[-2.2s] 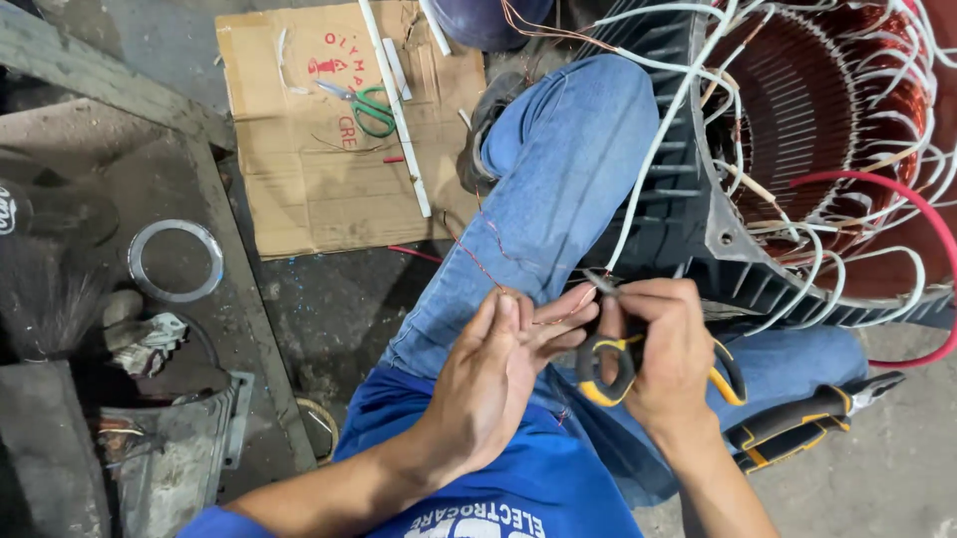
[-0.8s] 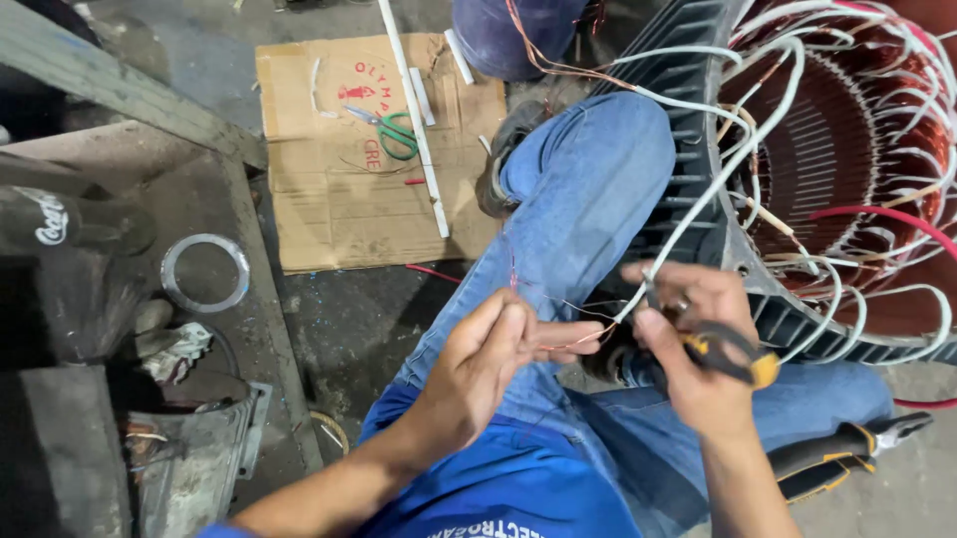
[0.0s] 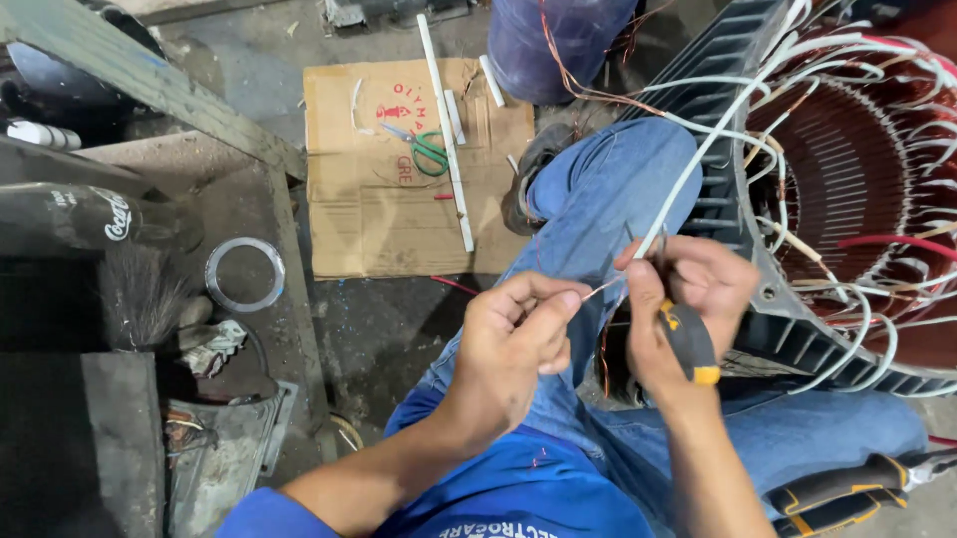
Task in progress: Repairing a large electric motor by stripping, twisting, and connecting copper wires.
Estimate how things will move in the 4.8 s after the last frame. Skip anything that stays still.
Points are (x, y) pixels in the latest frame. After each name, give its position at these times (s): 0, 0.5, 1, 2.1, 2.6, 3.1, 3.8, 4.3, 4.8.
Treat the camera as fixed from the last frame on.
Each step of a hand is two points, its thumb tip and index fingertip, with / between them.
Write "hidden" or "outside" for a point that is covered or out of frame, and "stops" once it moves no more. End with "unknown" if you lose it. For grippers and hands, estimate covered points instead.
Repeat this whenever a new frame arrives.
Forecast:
black and yellow scissors: (671, 320) (639, 366) (638, 357) (706, 331) (721, 324) (640, 399) (632, 379) (637, 383) (649, 378)
white-sleeved copper lead wire: (692, 161) (685, 171) (672, 181) (691, 182) (724, 165) (709, 195) (685, 192) stops
left hand: (569, 302)/(584, 301) (590, 326)/(607, 321) (580, 324)/(599, 318) (582, 321)/(608, 291) (621, 350)/(613, 323) (554, 316)/(568, 364) (553, 321)/(556, 361) (547, 324)/(548, 366) (542, 327)/(547, 370)
right hand: (639, 272)/(654, 248) (610, 334)/(637, 309) (611, 332)/(630, 314) (659, 317)/(688, 260) (660, 295)/(729, 250) (615, 360)/(636, 341) (603, 359)/(633, 326) (622, 349)/(634, 331) (636, 343)/(648, 325)

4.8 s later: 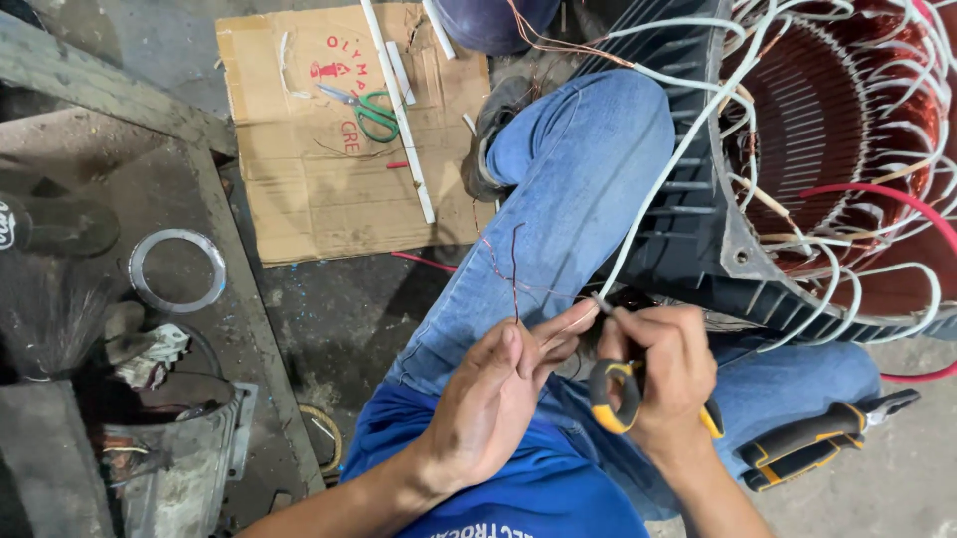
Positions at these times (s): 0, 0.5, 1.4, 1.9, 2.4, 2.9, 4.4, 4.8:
black and yellow scissors: (627, 369) (696, 331) (660, 311) (619, 352) (615, 363) (615, 374) (597, 368) (658, 330)
white-sleeved copper lead wire: (659, 181) (699, 148) (652, 120) (659, 133) (656, 144) (666, 154) (638, 152) (664, 139)
left hand: (509, 335)/(518, 380) (508, 278)/(521, 338) (539, 310)/(566, 282) (556, 309)/(582, 283) (561, 324)/(590, 300) (563, 334)/(586, 324) (545, 316)/(561, 314) (570, 365)/(583, 314)
right hand: (611, 331)/(624, 315) (634, 305)/(681, 241) (621, 263)/(657, 237) (586, 327)/(615, 289) (589, 329)/(617, 299) (579, 376)/(610, 311) (573, 322)/(586, 308) (597, 319)/(649, 245)

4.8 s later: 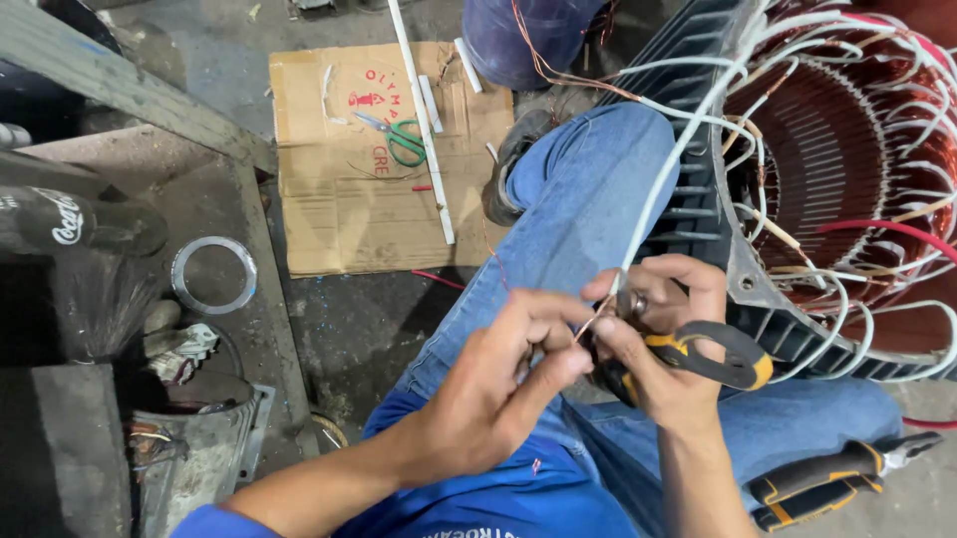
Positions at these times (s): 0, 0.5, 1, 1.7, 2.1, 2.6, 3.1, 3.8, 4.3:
black and yellow scissors: (662, 344) (678, 320) (628, 376) (635, 359) (640, 377) (655, 406) (659, 306) (651, 363) (595, 389)
white-sleeved copper lead wire: (667, 167) (675, 153) (674, 170) (654, 172) (657, 185) (684, 188) (671, 155) (621, 183) (644, 194)
left hand: (575, 363)/(589, 317) (570, 371)/(594, 297) (555, 332)/(545, 382) (536, 330)/(530, 389) (531, 325)/(594, 320) (552, 348)/(597, 312) (535, 307)/(520, 277) (536, 333)/(551, 318) (562, 347)/(570, 347)
right hand: (605, 331)/(655, 265) (613, 294)/(661, 245) (589, 365)/(626, 317) (622, 320)/(634, 306) (619, 337)/(628, 324) (616, 364)/(621, 351) (601, 288)/(624, 247) (609, 313)/(629, 296) (566, 367)/(585, 333)

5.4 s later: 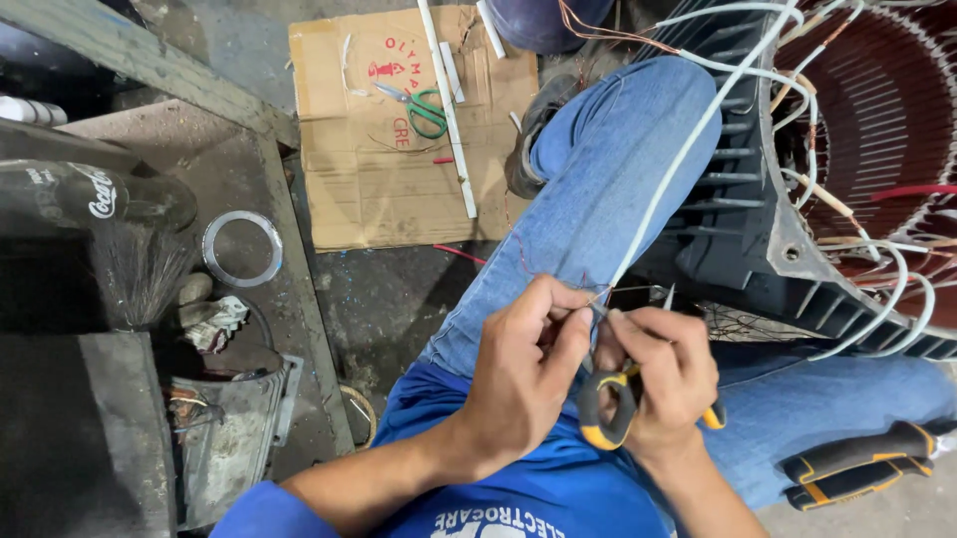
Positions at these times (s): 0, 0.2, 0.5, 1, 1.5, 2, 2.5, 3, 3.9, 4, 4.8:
black and yellow scissors: (622, 375) (619, 378) (634, 364) (676, 370) (626, 373) (780, 343) (831, 329) (856, 341) (710, 394) (700, 396) (692, 406)
white-sleeved copper lead wire: (671, 170) (672, 172) (664, 172) (703, 178) (677, 182) (745, 135) (890, 41) (853, 46) (795, 160) (776, 163) (741, 221)
left hand: (589, 322)/(592, 317) (587, 322)/(589, 323) (580, 317)/(596, 319) (594, 322)/(600, 315) (591, 349)/(594, 330) (629, 296)/(627, 237) (762, 165)/(752, 141) (748, 251)/(742, 190) (653, 268)/(660, 258) (673, 307)/(685, 275) (600, 366)/(622, 356)
right hand: (596, 352)/(619, 317) (584, 342)/(613, 319) (620, 312)/(637, 306) (662, 314)/(676, 307) (595, 349)/(610, 321) (733, 319)/(768, 238) (753, 310)/(830, 205) (774, 330)/(872, 239) (651, 370)/(703, 338) (645, 371)/(700, 348) (660, 351)/(680, 344)

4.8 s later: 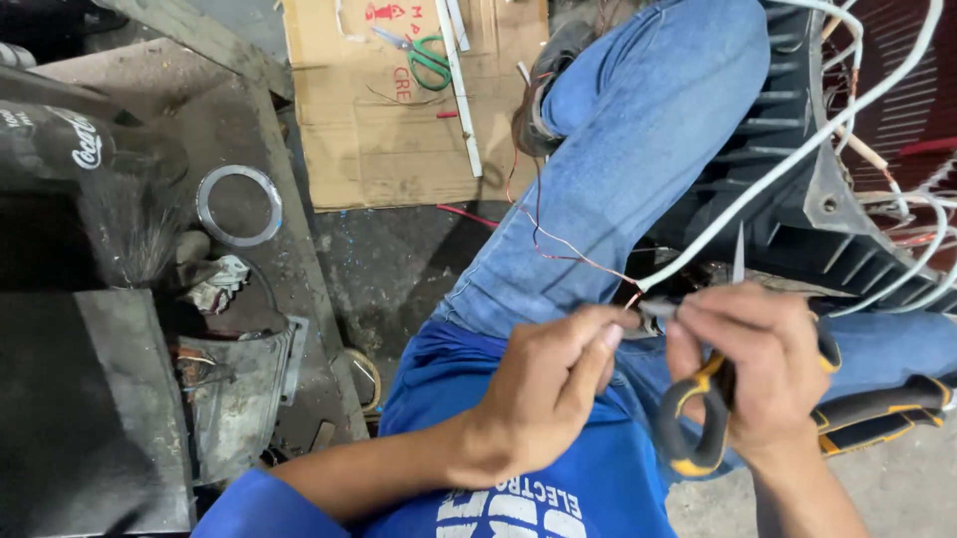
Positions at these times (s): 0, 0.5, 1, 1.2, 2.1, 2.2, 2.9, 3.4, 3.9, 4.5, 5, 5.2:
black and yellow scissors: (707, 374) (676, 365) (654, 375) (651, 377) (732, 269) (726, 282) (678, 358) (682, 360) (680, 363) (666, 356) (673, 338) (706, 332)
white-sleeved copper lead wire: (770, 176) (747, 166) (748, 161) (753, 160) (759, 89) (780, 91) (741, 142) (727, 142) (737, 156) (738, 167) (720, 158) (720, 153)
left hand: (613, 336)/(635, 324) (612, 343)/(628, 344) (609, 346)/(605, 347) (612, 339)/(607, 346) (599, 350)/(614, 324) (594, 327)/(611, 320) (601, 337)/(612, 350) (595, 339)/(611, 352) (612, 353)/(613, 347) (609, 353)/(615, 337) (604, 350)/(605, 345) (595, 330)/(607, 339)
right hand: (674, 318)/(696, 310) (639, 341)/(660, 307) (620, 384)/(642, 318) (618, 367)/(641, 319) (671, 239)/(723, 187) (670, 247)/(728, 199) (653, 307)/(669, 303) (662, 303)/(681, 304) (642, 358)/(670, 309) (632, 342)/(659, 301) (650, 300)/(668, 291) (681, 281)/(693, 280)

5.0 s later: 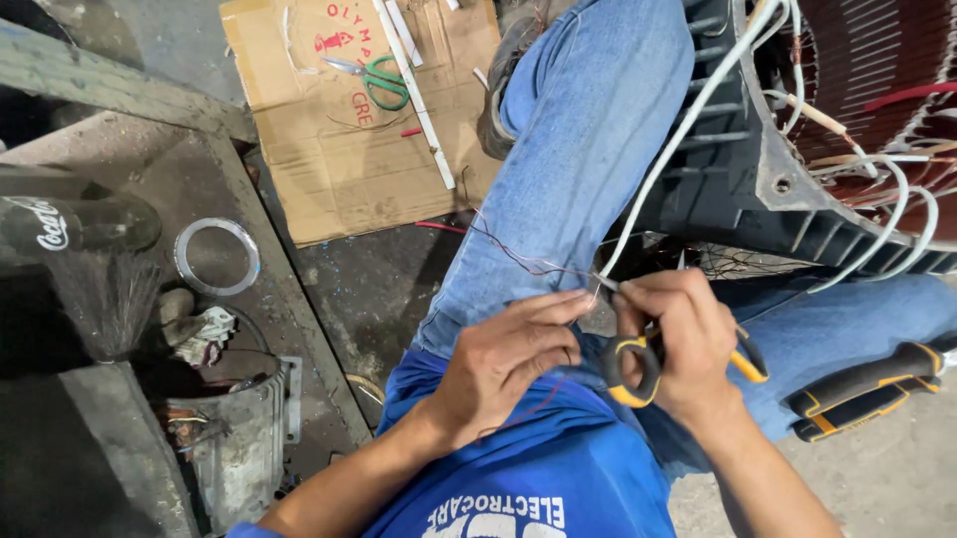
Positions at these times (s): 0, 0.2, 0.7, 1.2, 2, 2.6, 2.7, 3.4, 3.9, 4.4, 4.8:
black and yellow scissors: (644, 341) (674, 333) (690, 271) (641, 277) (646, 340) (652, 346) (660, 345) (668, 352) (758, 342) (711, 293) (690, 284)
white-sleeved copper lead wire: (665, 158) (661, 155) (685, 63) (634, 77) (672, 110) (669, 109) (664, 114) (691, 118) (691, 121) (688, 109) (662, 97)
left hand: (573, 362)/(574, 357) (559, 345)/(573, 353) (509, 356)/(455, 344) (530, 306)/(529, 274) (579, 316)/(607, 276) (579, 314)/(610, 276) (578, 321)/(608, 277) (586, 340)/(612, 301) (587, 345)/(620, 302) (520, 364)/(542, 324) (554, 336)/(563, 333)
right hand: (618, 304)/(634, 294) (644, 284)/(656, 282) (629, 240)/(693, 178) (586, 237)/(645, 199) (630, 290)/(638, 281) (630, 286)/(645, 284) (634, 285)/(647, 282) (627, 346)/(651, 290) (693, 286)/(722, 269) (626, 279)/(647, 171) (635, 249)/(657, 195)

